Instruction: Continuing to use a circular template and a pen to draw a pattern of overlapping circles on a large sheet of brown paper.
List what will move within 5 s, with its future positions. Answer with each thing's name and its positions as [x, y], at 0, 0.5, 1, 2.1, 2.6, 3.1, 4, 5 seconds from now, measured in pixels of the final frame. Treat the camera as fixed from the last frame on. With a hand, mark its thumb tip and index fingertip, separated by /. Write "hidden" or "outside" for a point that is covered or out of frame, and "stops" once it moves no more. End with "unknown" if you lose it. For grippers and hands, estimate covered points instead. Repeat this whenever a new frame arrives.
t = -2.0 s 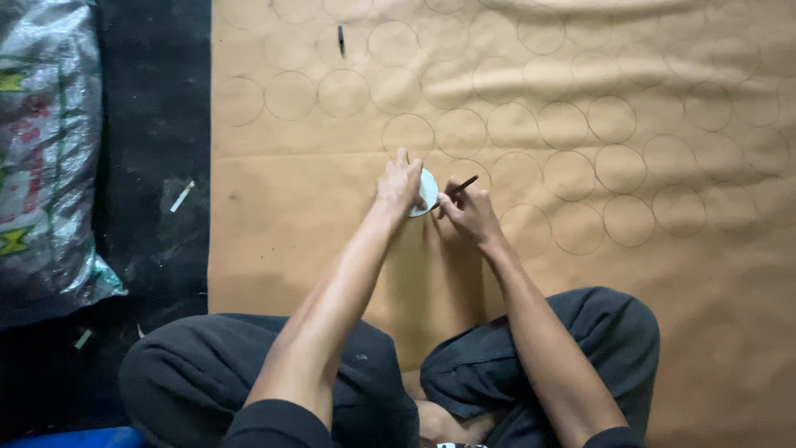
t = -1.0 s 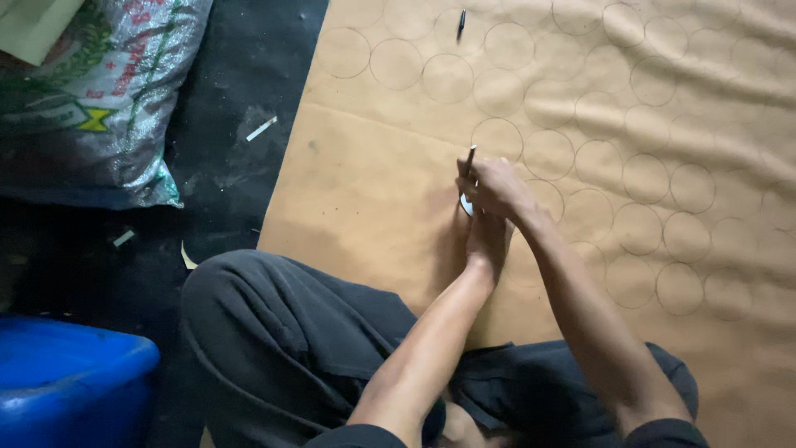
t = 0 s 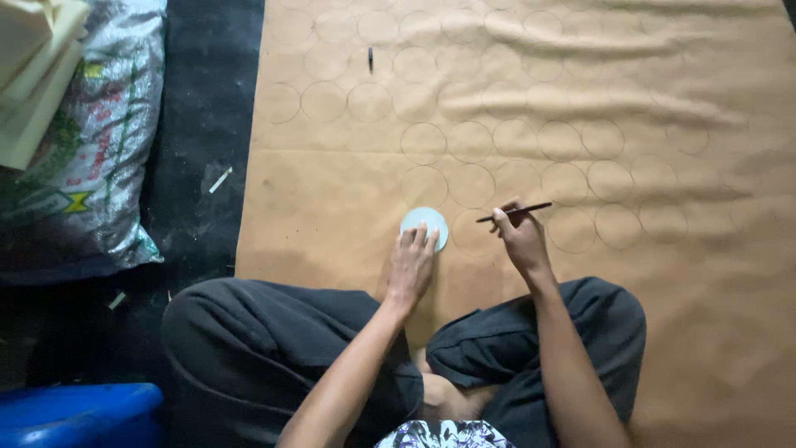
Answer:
black pen: [514, 212] [517, 209] [513, 203] [483, 218] [479, 221] [478, 223] [438, 198] [448, 198]
right hand: [495, 218]/[495, 222] [498, 214]/[498, 217] [497, 208]/[495, 211] [470, 228]/[470, 227] [466, 229]/[467, 229] [465, 232]/[467, 230] [437, 212]/[446, 215] [441, 214]/[447, 216]

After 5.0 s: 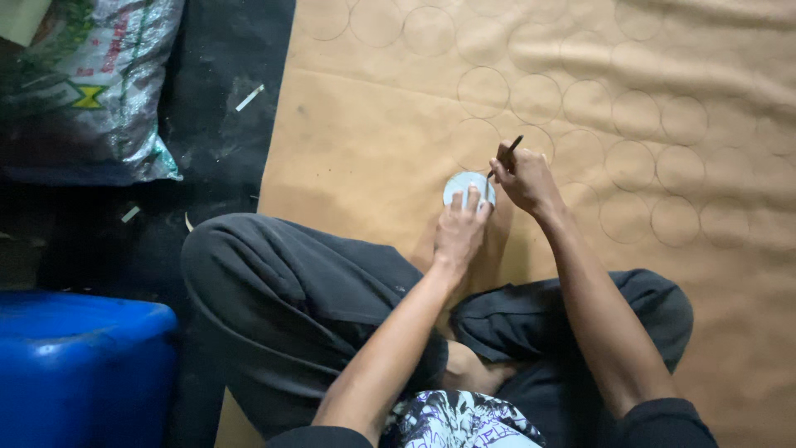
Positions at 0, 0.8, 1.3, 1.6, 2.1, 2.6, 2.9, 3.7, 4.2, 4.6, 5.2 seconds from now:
pale blue circular template: [469, 194] [477, 198] [474, 198] [479, 198] [465, 196] [468, 187] [467, 197] [432, 119] [435, 74] stops
black pen: [505, 156] [472, 220] [510, 207] [518, 177] [468, 157] [434, 193] [475, 158] [478, 195] [469, 189] stops
left hand: [478, 222]/[485, 215] [480, 207]/[483, 197] [474, 223]/[479, 200] [483, 207]/[490, 199] [490, 224]/[494, 218] [489, 225]/[490, 214] [506, 224]/[489, 197] [450, 151]/[450, 125] [444, 107]/[449, 90] stops
right hand: [493, 172]/[499, 176] [470, 235]/[463, 224] [493, 225]/[496, 224] [503, 192]/[511, 195] [457, 170]/[465, 172] [446, 217]/[448, 219] [463, 176]/[476, 178] [478, 205]/[464, 192] [459, 202]/[459, 186] stops

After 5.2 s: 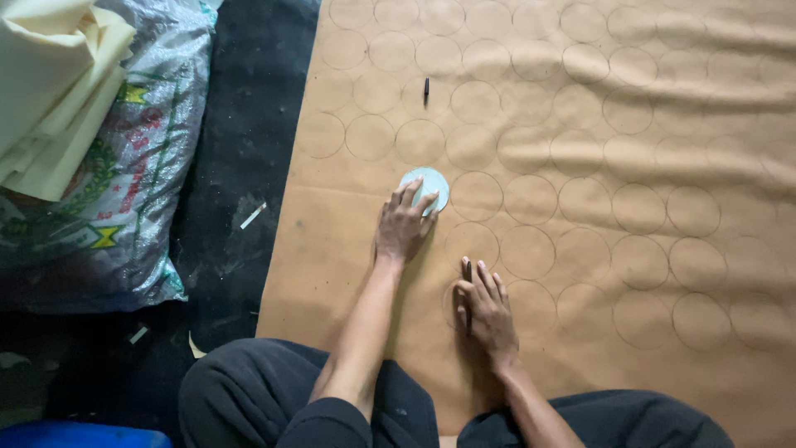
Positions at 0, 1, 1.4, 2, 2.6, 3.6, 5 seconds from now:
black pen: [468, 297] [443, 198] [454, 199] [479, 217] [478, 218] [476, 196] [448, 150]
right hand: [457, 314]/[455, 294] [464, 208]/[464, 203] [447, 209]/[456, 214] [458, 218]/[461, 218] [458, 220]/[463, 219] [454, 207]/[458, 211] [431, 162]/[441, 166]

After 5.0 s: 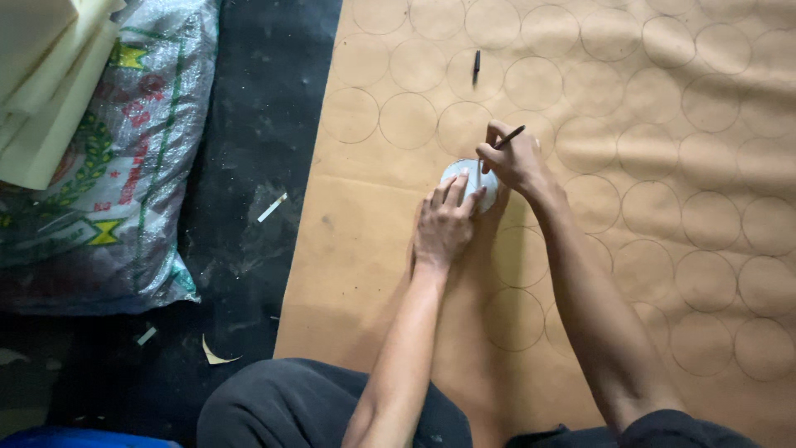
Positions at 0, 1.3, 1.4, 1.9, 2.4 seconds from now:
black pen: [501, 144] [480, 227] [475, 230] [524, 220] [519, 162]
left hand: [476, 214]/[485, 199] [479, 155]/[478, 164] [478, 154]/[477, 166] [475, 209]/[471, 177] [486, 218]/[481, 194]
right hand: [479, 157]/[489, 162] [459, 220]/[457, 211] [457, 223]/[454, 217] [493, 220]/[496, 224] [498, 172]/[503, 171]

